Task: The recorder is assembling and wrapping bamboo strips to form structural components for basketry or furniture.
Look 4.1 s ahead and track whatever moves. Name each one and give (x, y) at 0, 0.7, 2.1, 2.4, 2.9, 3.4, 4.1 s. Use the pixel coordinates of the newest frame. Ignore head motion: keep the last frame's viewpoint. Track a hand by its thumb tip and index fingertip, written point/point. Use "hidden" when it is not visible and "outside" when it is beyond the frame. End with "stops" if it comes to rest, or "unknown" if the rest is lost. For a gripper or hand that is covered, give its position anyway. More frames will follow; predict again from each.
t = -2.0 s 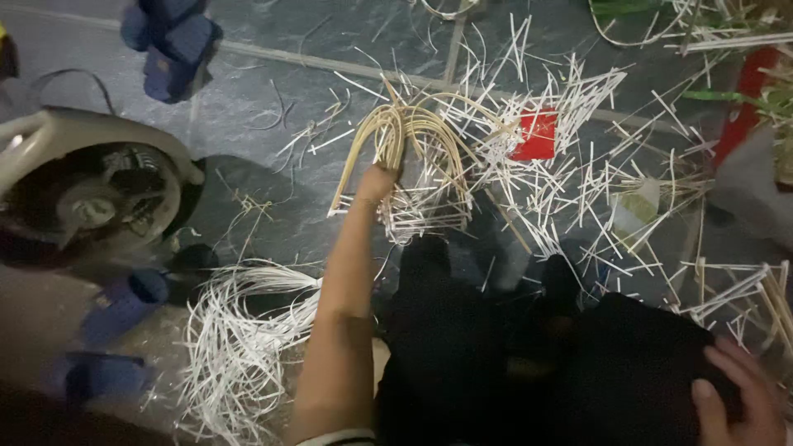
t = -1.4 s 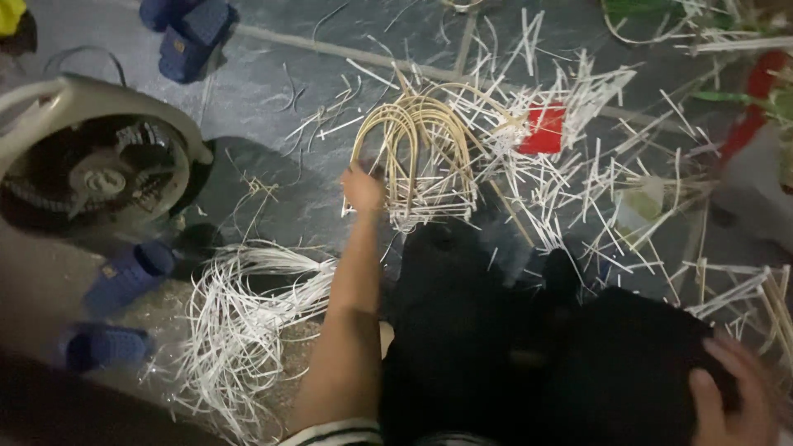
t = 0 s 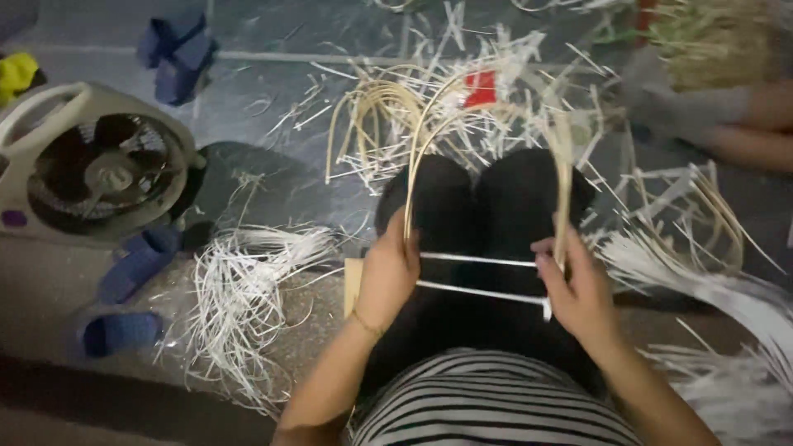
pair of bamboo arch frames with white crossbars: (489, 198) (518, 237) (502, 223) (512, 224) (501, 216) (502, 220) (504, 223)
left hand: (415, 234)/(410, 209) (430, 255)/(434, 243) (433, 263)/(431, 239) (433, 262)/(436, 234) (423, 247)/(424, 219) (431, 262)/(429, 237) (433, 262)/(433, 236)
right hand: (542, 258)/(555, 218) (579, 283)/(596, 249) (561, 273)/(572, 238) (582, 259)/(591, 225) (554, 278)/(575, 238) (552, 280)/(569, 243) (562, 277)/(571, 242)

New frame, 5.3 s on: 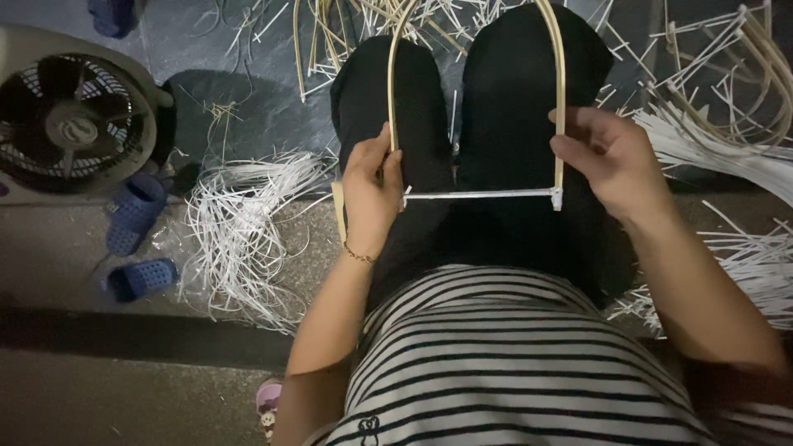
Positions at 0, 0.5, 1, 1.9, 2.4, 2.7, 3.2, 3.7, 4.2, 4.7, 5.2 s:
pair of bamboo arch frames with white crossbars: (477, 89) (465, 67) (451, 81) (454, 77) (441, 98) (432, 94) (438, 95) (438, 105) (410, 102) (398, 115) (441, 92)
left hand: (395, 154)/(391, 127) (377, 154)/(375, 130) (370, 114)/(367, 90) (389, 83)/(380, 39) (390, 117)/(395, 88) (395, 122)/(386, 79) (406, 113)/(401, 65) (405, 125)/(397, 85) (337, 110)/(339, 96) (330, 120)/(331, 97) (376, 102)/(373, 78)
right hand: (552, 144)/(553, 118) (551, 143)/(553, 112) (514, 107)/(520, 77) (476, 92)/(464, 47) (433, 82)/(475, 86) (474, 68)/(459, 45) (462, 112)/(476, 75) (470, 112)/(474, 104) (709, 232)/(713, 225) (760, 214)/(757, 220) (766, 205)/(769, 203)

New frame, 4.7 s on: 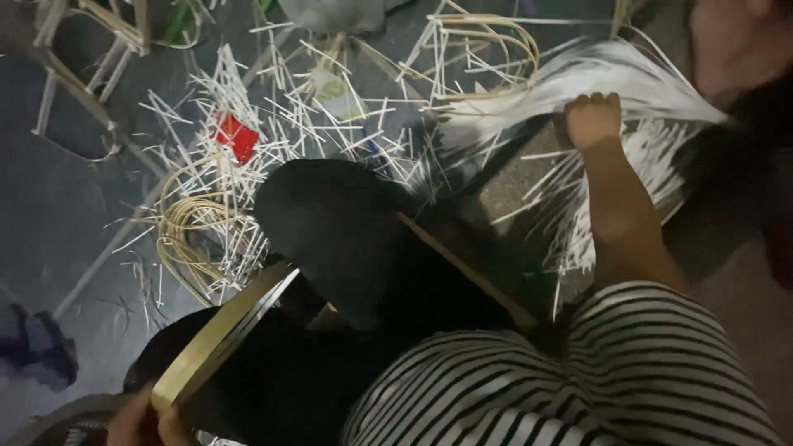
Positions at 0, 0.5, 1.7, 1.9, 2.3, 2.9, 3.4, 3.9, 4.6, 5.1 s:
pair of bamboo arch frames with white crossbars: (226, 332) (220, 313) (189, 324) (181, 330) (183, 333) (168, 358) (195, 344) (181, 352) (192, 351) (177, 356)
long white binding strip: hidden hidden (256, 219) (257, 234) (261, 293) (266, 364) (180, 300) (176, 359) (207, 276) (216, 319)
left hand: (166, 399)/(155, 381) (168, 377)/(155, 363) (179, 359)/(152, 344) (171, 362)/(144, 348) (177, 367)/(148, 348) (176, 376)/(144, 361) (205, 365)/(168, 353) (192, 364)/(181, 345) (204, 371)/(167, 356) (184, 372)/(166, 355)
right hand: (573, 113)/(577, 116) (568, 105)/(571, 100) (343, 93)/(357, 87) unknown

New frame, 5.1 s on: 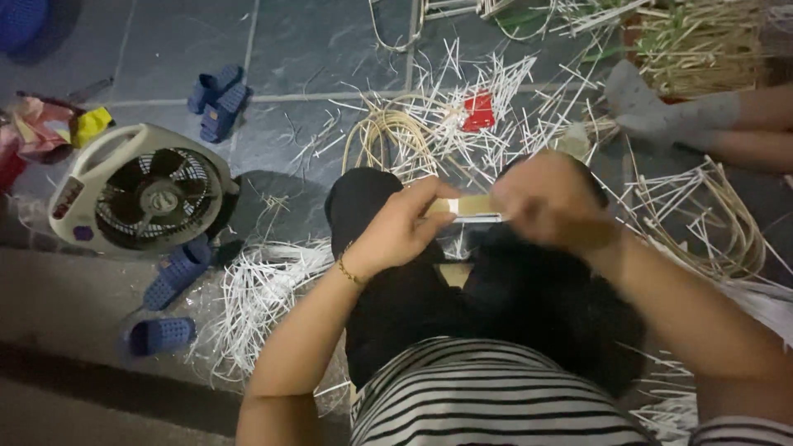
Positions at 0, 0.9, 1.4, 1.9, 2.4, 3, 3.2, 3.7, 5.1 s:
pair of bamboo arch frames with white crossbars: (461, 207) (475, 212) (466, 207) (470, 211) (471, 206) (473, 209) (478, 211) (465, 210) (470, 203)
long white binding strip: (477, 211) (541, 148) (476, 249) (528, 206) (469, 216) (539, 171) (495, 121) (470, 228) (487, 266)
left hand: (450, 220)/(458, 199) (457, 227)/(465, 202) (458, 221)/(460, 203) (460, 225)/(465, 200) (460, 219)/(464, 199) (464, 228)/(466, 197) (464, 225)/(475, 200) (462, 222)/(464, 204) (454, 214)/(463, 191)
right hand: (504, 189)/(503, 192) (515, 106)/(513, 110) (474, 246)/(466, 242) (461, 175)/(474, 182) (482, 243)/(470, 238) (460, 178)/(473, 186) (467, 168)/(482, 181) (480, 255)/(469, 249) (468, 232)/(466, 230)

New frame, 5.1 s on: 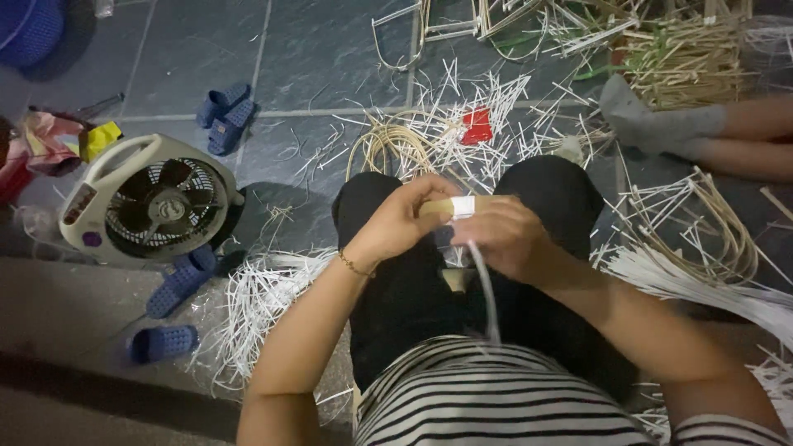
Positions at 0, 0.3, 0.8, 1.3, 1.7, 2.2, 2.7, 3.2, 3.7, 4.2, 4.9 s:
long white binding strip: (481, 266) (534, 136) (481, 194) (498, 272) (554, 176) (499, 171) (477, 171) (466, 179) (482, 175) (472, 174) (501, 264)
left hand: (448, 218)/(456, 195) (460, 226)/(457, 203) (464, 224)/(473, 201) (464, 218)/(471, 200) (478, 221)/(472, 193) (480, 218)/(452, 188) (482, 220)/(454, 190) (479, 219)/(449, 187) (481, 220)/(450, 189) (475, 209)/(448, 181) (452, 191)/(443, 174)
right hand: (462, 234)/(459, 232) (489, 175)/(496, 185) (485, 187)/(489, 195) (481, 229)/(475, 221) (547, 114)/(542, 96) (471, 179)/(466, 167) (457, 196)/(455, 173) (463, 193)/(457, 174) (463, 198)/(463, 187) (471, 205)/(471, 181) (578, 231)/(556, 204)

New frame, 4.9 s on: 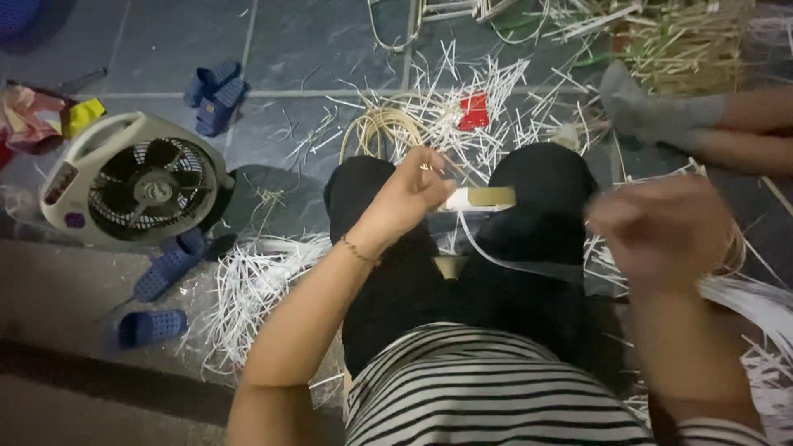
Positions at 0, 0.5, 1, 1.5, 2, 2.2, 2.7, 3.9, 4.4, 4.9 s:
pair of bamboo arch frames with white crossbars: (468, 198) (469, 197) (474, 197) (468, 256) (473, 244) (467, 247) (526, 214) (560, 216) (549, 210) (536, 209)
long white binding strip: (502, 260) (551, 181) (570, 194) (548, 240) (476, 238) (509, 209) (445, 144) (457, 199) (463, 199) (485, 172)
left hand: (453, 185)/(445, 167) (461, 193)/(446, 172) (465, 202)/(472, 172) (454, 249)/(459, 215) (452, 244)/(470, 215) (432, 198)/(453, 178) (428, 182)/(432, 172) (451, 205)/(450, 195) (451, 207)/(452, 198) (445, 204)/(446, 194)
right hand: (582, 229)/(560, 201) (489, 203)/(490, 199) (498, 193)/(488, 180) (495, 234)/(487, 220) (505, 286)/(496, 281) (538, 220)/(527, 207) (451, 176)/(427, 155) (459, 213)/(454, 197) (464, 190)/(456, 168) (511, 181)/(510, 173)

